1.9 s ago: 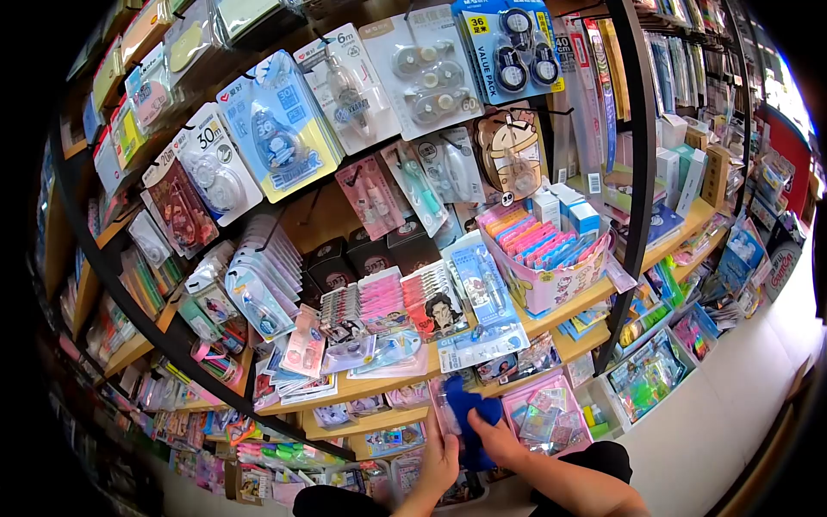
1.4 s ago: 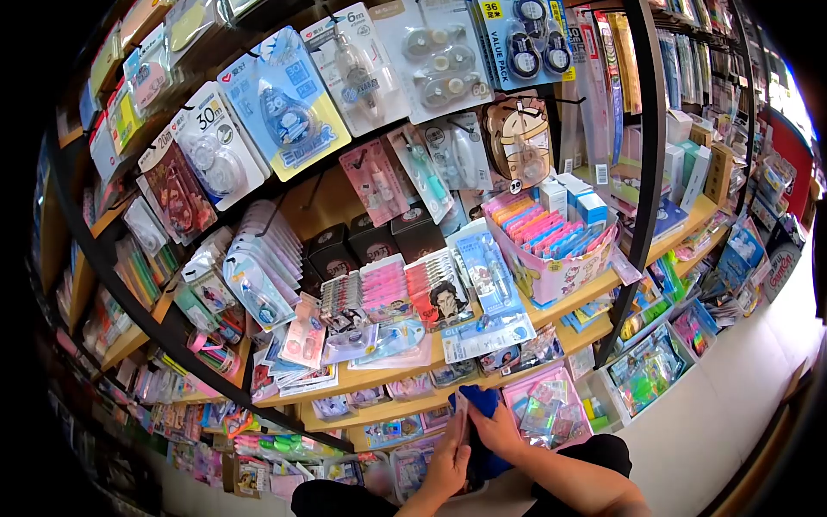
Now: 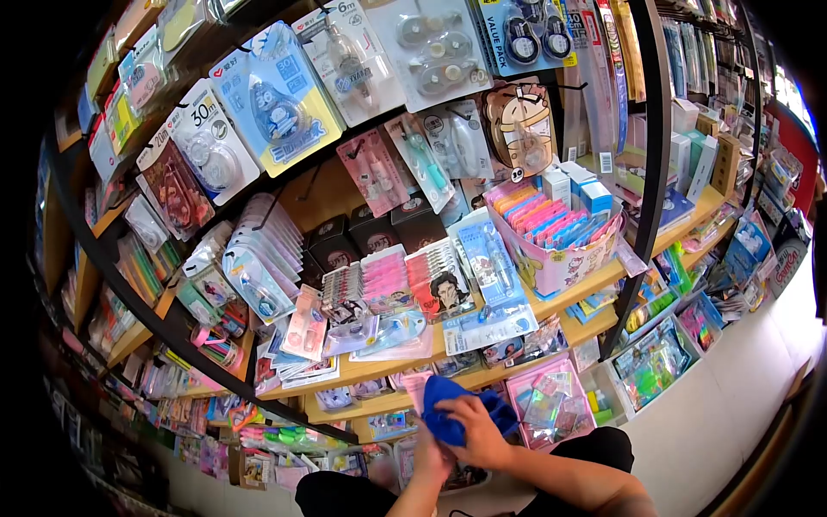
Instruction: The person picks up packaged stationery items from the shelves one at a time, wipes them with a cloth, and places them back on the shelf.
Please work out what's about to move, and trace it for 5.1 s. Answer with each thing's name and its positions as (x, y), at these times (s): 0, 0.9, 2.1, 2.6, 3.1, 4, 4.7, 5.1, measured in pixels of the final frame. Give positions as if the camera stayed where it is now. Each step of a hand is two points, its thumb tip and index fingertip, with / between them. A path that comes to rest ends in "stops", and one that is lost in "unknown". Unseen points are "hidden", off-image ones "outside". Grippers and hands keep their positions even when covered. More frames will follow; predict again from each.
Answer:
blue cloth: (459, 410) (455, 451) (503, 374) (501, 379) (504, 375) (500, 386) (460, 426) (477, 414)
pink blister pack: (421, 396) (418, 423) (477, 271) stops
pink blister pack: (375, 172) (375, 172) (375, 172) (375, 172) (359, 161) (352, 199) (412, 397) (440, 421)
left hand: (417, 416)/(443, 403) (417, 432)/(414, 424) (471, 279)/(452, 267) (388, 202)/(355, 199) (381, 175)/(347, 179) (331, 221)/(333, 221) (423, 420)/(411, 400) (444, 441)/(441, 432)
right hand: (448, 439)/(446, 417) (432, 456)/(427, 440) (501, 349)/(502, 340) (500, 356)/(499, 348) (502, 351)/(500, 344) (503, 358)/(499, 349) (446, 434)/(441, 422) (463, 406)/(457, 404)

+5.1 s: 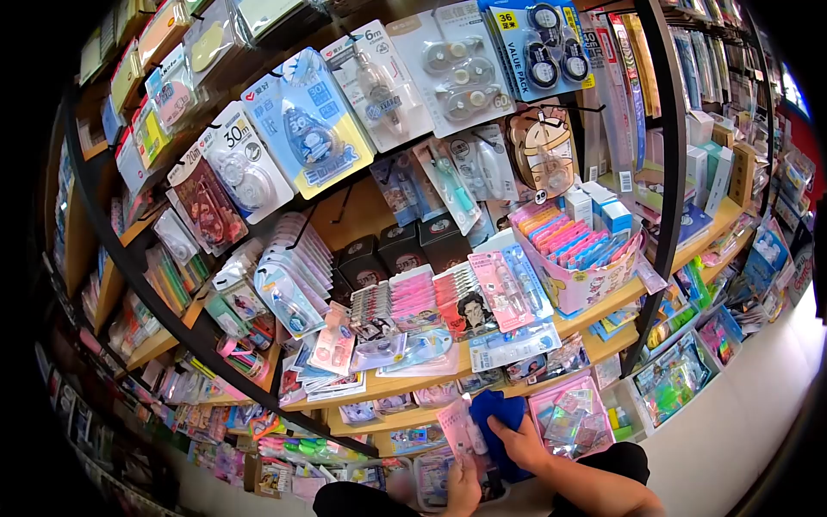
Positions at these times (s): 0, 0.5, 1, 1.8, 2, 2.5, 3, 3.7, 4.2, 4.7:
blue cloth: (499, 429) (501, 442) (468, 450) (504, 417) (503, 431) (502, 446) (485, 474) (484, 469) (487, 467) (486, 461)
pink blister pack: (463, 436) (433, 415) (439, 420) (480, 440) (483, 443) (449, 435) (436, 429) (350, 375) (382, 298) (393, 295)
left hand: (465, 455)/(463, 447) (441, 441)/(448, 426) (439, 449)/(444, 433) (488, 462)/(475, 439) (482, 461)/(473, 443) (451, 453)/(456, 445) (436, 449)/(443, 447) (352, 400)/(359, 396) (387, 303)/(406, 314) (407, 228)/(388, 226)
right hand: (486, 421)/(480, 419) (487, 427)/(485, 427) (459, 459)/(472, 439) (490, 415)/(494, 409) (489, 413)/(489, 409) (488, 416)/(486, 415) (458, 467)/(457, 451) (460, 452)/(464, 447) stops

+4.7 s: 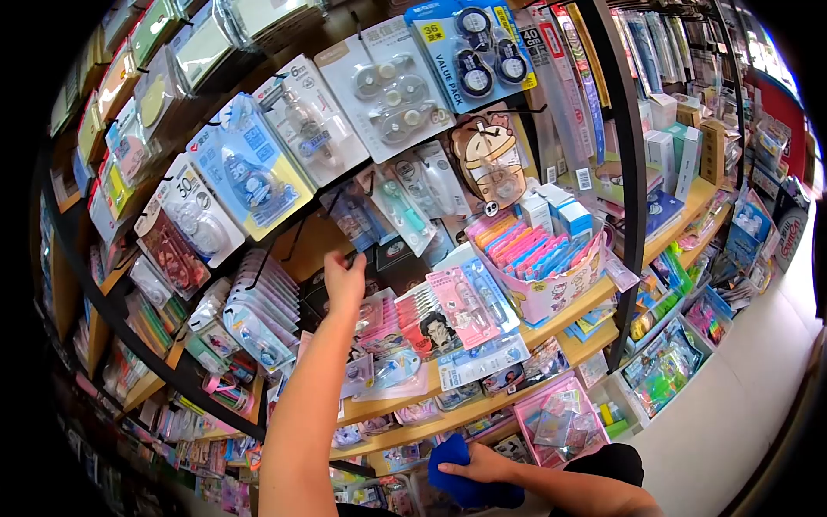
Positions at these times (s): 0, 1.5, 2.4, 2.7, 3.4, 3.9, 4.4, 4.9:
blue cloth: (468, 476) (474, 457) (461, 452) (470, 445) (442, 467) (440, 437) (463, 449) (460, 438)
blue blister pack: (355, 216) (346, 254) (406, 426) (440, 447) (414, 442) (435, 456) (432, 463) (443, 458)
left hand: (360, 255)/(344, 255) (327, 254)/(325, 253) (401, 433)/(419, 415) (437, 456)/(447, 450) (395, 454)/(425, 443) (423, 470)/(427, 448) (429, 466)/(433, 457) (457, 474)/(429, 455)
right hand: (441, 467)/(448, 467) (452, 439)/(455, 434) (446, 445)/(444, 435) (447, 438)/(450, 432) (430, 474)/(437, 462) (438, 448)/(440, 432) (451, 433)/(450, 429) (447, 442)/(444, 438)

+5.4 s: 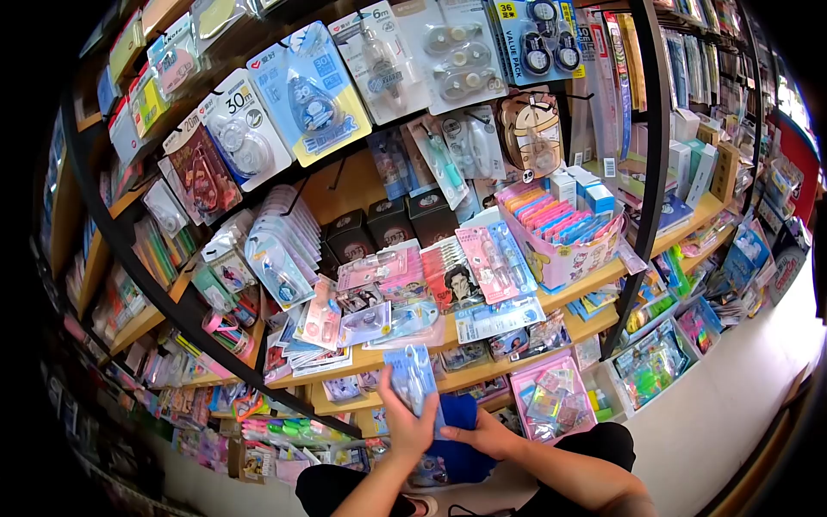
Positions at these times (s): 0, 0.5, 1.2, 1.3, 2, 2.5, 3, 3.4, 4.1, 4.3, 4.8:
blue cloth: (459, 437) (456, 424) (461, 428) (462, 427) (469, 416) (470, 402) (469, 407) (495, 387) (486, 399) (461, 385) (450, 391)
blue blister pack: (415, 386) (391, 275) (394, 276) (394, 276) (387, 275) stops
blue blister pack: (392, 162) (392, 162) (392, 162) (392, 162) (389, 161) (382, 156) (386, 181) (408, 263) (462, 402) (450, 400) (432, 387)
left hand: (435, 396)/(392, 367) (400, 277)/(382, 250) (392, 279)/(398, 267) (392, 277)/(396, 266) (403, 178)/(374, 171) (398, 175)/(380, 168) (404, 194)/(387, 182) (431, 282)/(410, 263) (470, 420)/(454, 403) (459, 417)/(443, 396) (420, 401)/(447, 396)
right hand: (443, 426)/(437, 417) (447, 416)/(441, 411) (451, 417)/(445, 408) (451, 416)/(445, 407) (464, 404)/(457, 398) (467, 388)/(460, 385) (465, 392)/(460, 387) (501, 367)/(496, 356) (469, 386)/(470, 375) (457, 402)/(459, 385) (454, 419)/(452, 397)

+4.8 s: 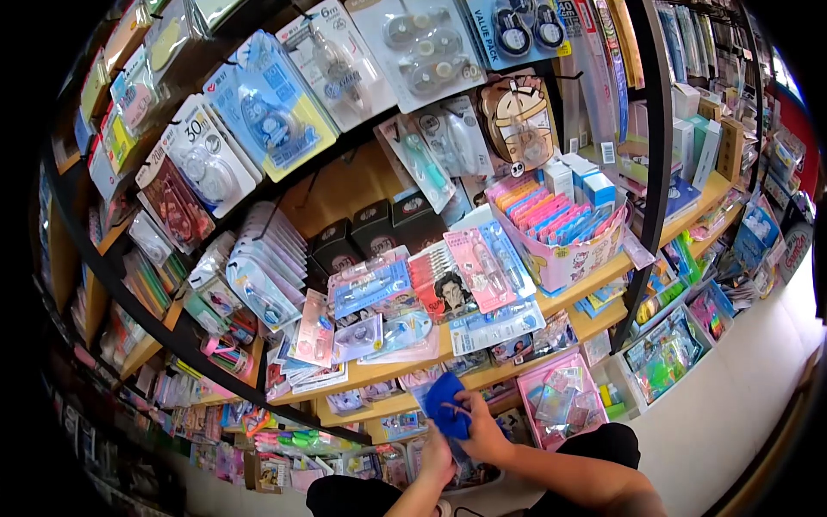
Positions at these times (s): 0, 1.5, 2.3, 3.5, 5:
blue cloth: (447, 406) (470, 444) (461, 441) (477, 420) (485, 427)
blue blister pack: (430, 401) (415, 417) (381, 264) (361, 272) (361, 272)
white pack with mint correction tape: (417, 163) (417, 163) (417, 163) (425, 189) (436, 414)
left hand: (417, 417)/(447, 409) (438, 424)/(397, 399) (373, 279)/(367, 253) (416, 201)/(418, 187) (431, 427)/(429, 412)
right hand: (452, 435)/(449, 413) (448, 440)/(440, 431) (451, 432)/(443, 418) (471, 407)/(464, 397) (474, 400)/(470, 399)

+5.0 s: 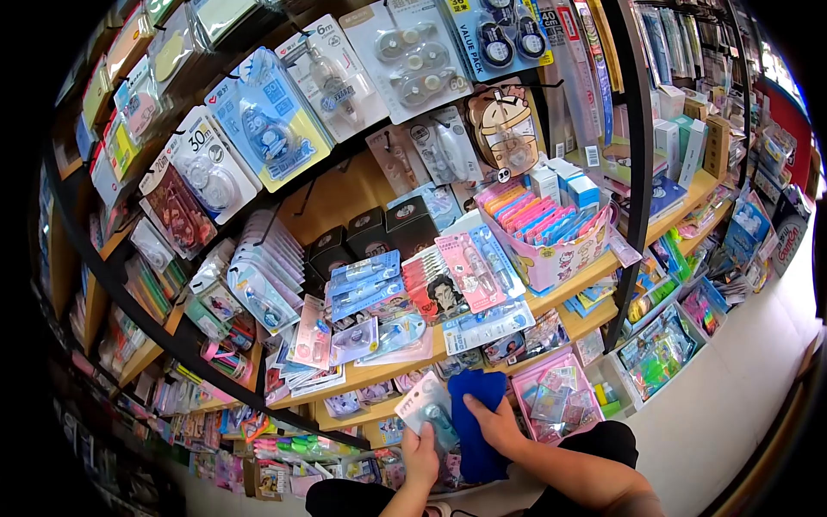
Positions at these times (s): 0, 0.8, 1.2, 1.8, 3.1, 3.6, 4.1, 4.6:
blue cloth: (479, 421) (479, 419) (458, 445) (463, 412) (470, 448) (488, 355) (442, 288) (442, 288)
white pack with mint correction tape: (432, 411) (408, 414) (385, 412) (424, 413) (362, 442) (381, 462) (380, 456) (391, 463)
left hand: (427, 424)/(425, 409) (404, 420)/(397, 403) (375, 415)/(368, 400) (419, 426)/(401, 411) (325, 449)/(368, 423) (347, 460)/(384, 443) (365, 457)/(375, 443) (398, 481)/(379, 472)
right hand: (467, 395)/(463, 395) (458, 400)/(460, 403) (444, 448)/(466, 441) (440, 424)/(442, 408) (456, 435)/(470, 429) (501, 291)/(500, 293) (377, 436)/(390, 414) (410, 466)/(399, 463)

